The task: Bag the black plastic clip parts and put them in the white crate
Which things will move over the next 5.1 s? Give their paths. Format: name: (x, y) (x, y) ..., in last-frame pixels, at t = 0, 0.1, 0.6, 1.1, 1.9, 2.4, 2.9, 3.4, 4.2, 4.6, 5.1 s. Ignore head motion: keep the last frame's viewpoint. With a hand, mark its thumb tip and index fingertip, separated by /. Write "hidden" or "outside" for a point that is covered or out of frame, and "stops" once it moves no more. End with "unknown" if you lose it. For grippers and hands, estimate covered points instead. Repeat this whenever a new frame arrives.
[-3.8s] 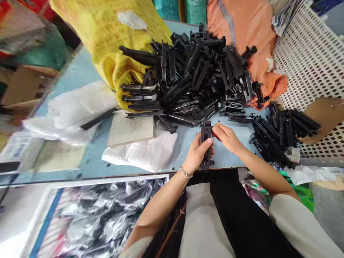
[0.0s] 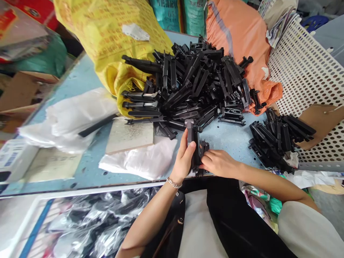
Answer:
pair of black plastic clips: (193, 147) (191, 149) (194, 158) (200, 157) hidden hidden (209, 154) stops
pair of black plastic clips: (233, 114) (233, 114) (233, 115) (228, 123) (203, 145) (188, 143) (190, 156) (201, 153) stops
pair of black plastic clips: hidden hidden hidden hidden (229, 121) (229, 121) (225, 121) (209, 153) (204, 161) (205, 163) (190, 153)
left hand: (194, 143)/(188, 130) (193, 146)/(186, 133) (188, 155)/(186, 145) (198, 151)/(195, 140) (208, 150)/(197, 130) (190, 143)/(184, 132) (189, 153)/(186, 143) (208, 154)/(205, 139) (206, 155)/(199, 140) (208, 151)/(205, 141) (191, 146)/(185, 137)
right hand: (198, 168)/(206, 164) (196, 167)/(202, 174) (235, 123)/(233, 122) (232, 131)/(232, 126) (213, 132)/(212, 146) (196, 166)/(197, 164) (228, 127)/(227, 119) (216, 145)/(219, 143) (214, 142)/(215, 143) (215, 152)/(222, 144) (198, 178)/(205, 174)

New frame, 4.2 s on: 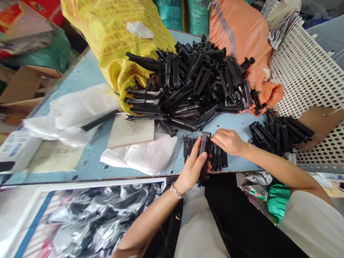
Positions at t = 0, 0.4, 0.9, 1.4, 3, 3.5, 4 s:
pair of black plastic clips: (204, 156) (204, 158) (190, 148) (190, 149) (175, 156) (170, 143) (165, 162)
small clear plastic bag: hidden hidden hidden hidden hidden (159, 150) (151, 150)
left hand: (205, 151)/(199, 137) (207, 147)/(205, 138) (191, 142)/(186, 134) (190, 144)/(188, 141) unknown
right hand: (213, 139)/(215, 141) (214, 149)/(222, 141) (197, 174)/(204, 171) (221, 152)/(218, 142) (173, 169)/(170, 166) (177, 151)/(180, 155) (180, 158)/(170, 172)

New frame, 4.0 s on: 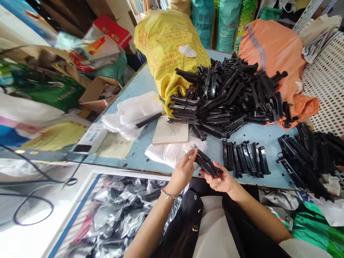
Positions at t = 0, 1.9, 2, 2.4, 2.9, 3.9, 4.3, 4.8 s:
pair of black plastic clips: (229, 156) (227, 157) (226, 157) (220, 158) (206, 165) (212, 155) (179, 158) hidden
small clear plastic bag: hidden hidden hidden (190, 150) (188, 152) (193, 149) (177, 158) hidden
right hand: (212, 162)/(201, 173) (232, 164)/(233, 162) (231, 163)/(235, 161) (226, 165)/(230, 164) (215, 170)/(212, 177) (209, 167)/(202, 168) (192, 181)/(189, 174) (201, 183)/(199, 180)

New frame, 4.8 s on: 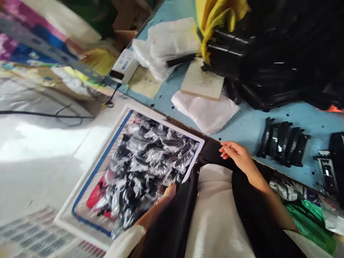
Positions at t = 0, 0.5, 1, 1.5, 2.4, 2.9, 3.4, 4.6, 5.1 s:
pair of black plastic clips: (283, 142) (283, 142) (283, 142) (283, 142) (283, 142) (285, 145) (263, 135) (226, 128) (219, 120)
pair of black plastic clips: (268, 138) (266, 137) (253, 135) (236, 129) (214, 127) hidden hidden hidden hidden
small clear plastic bag: hidden hidden (221, 115) (221, 112) (217, 124) hidden hidden hidden hidden
right hand: (223, 147)/(219, 145) (269, 147)/(274, 144) (258, 144)/(250, 144) (240, 139)/(229, 141) (223, 149)/(218, 145) (282, 137)/(267, 127) (282, 139)/(276, 135) (238, 139)/(228, 139) (228, 141)/(222, 138)

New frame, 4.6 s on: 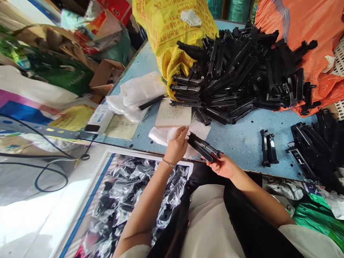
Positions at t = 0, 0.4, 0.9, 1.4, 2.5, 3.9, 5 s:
pair of black plastic clips: (204, 147) (195, 142) (164, 198) hidden hidden hidden hidden
pair of black plastic clips: (269, 148) (269, 148) (269, 148) (269, 148) hidden (269, 153) (237, 167)
small clear plastic bag: (191, 138) (192, 141) (163, 198) hidden hidden hidden hidden
small clear plastic bag: hidden hidden (198, 140) (205, 141) (260, 140) (264, 144) (236, 166)
left hand: (186, 140)/(191, 128) (204, 167)/(210, 152) (163, 195)/(166, 190) unknown
right hand: (213, 155)/(207, 157) (204, 160)/(200, 158) (204, 159)/(200, 147) (206, 145)/(209, 148) unknown

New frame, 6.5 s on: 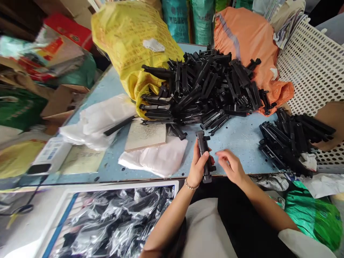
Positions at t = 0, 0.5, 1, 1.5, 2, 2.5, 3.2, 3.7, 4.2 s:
pair of black plastic clips: (204, 156) (210, 169) (207, 154) (207, 159) (207, 146) (203, 143) stops
pair of black plastic clips: (213, 121) (213, 121) (213, 121) (213, 121) (216, 124) (213, 153) (201, 146) (209, 156) (193, 144)
left hand: (209, 150)/(203, 139) (213, 158)/(221, 165) (209, 147)/(208, 144) (209, 152)/(209, 149) (214, 150)/(204, 135) (214, 146)/(218, 152) (202, 142)/(203, 141) (209, 141)/(214, 152) (189, 138)/(199, 141)
right hand: (216, 161)/(213, 155) (225, 159)/(226, 152) (215, 161)/(218, 159) (214, 171)/(220, 164) (220, 131)/(220, 123) (217, 140)/(220, 138) (208, 161)/(209, 168) (213, 174)/(218, 162) (204, 166)/(208, 165)

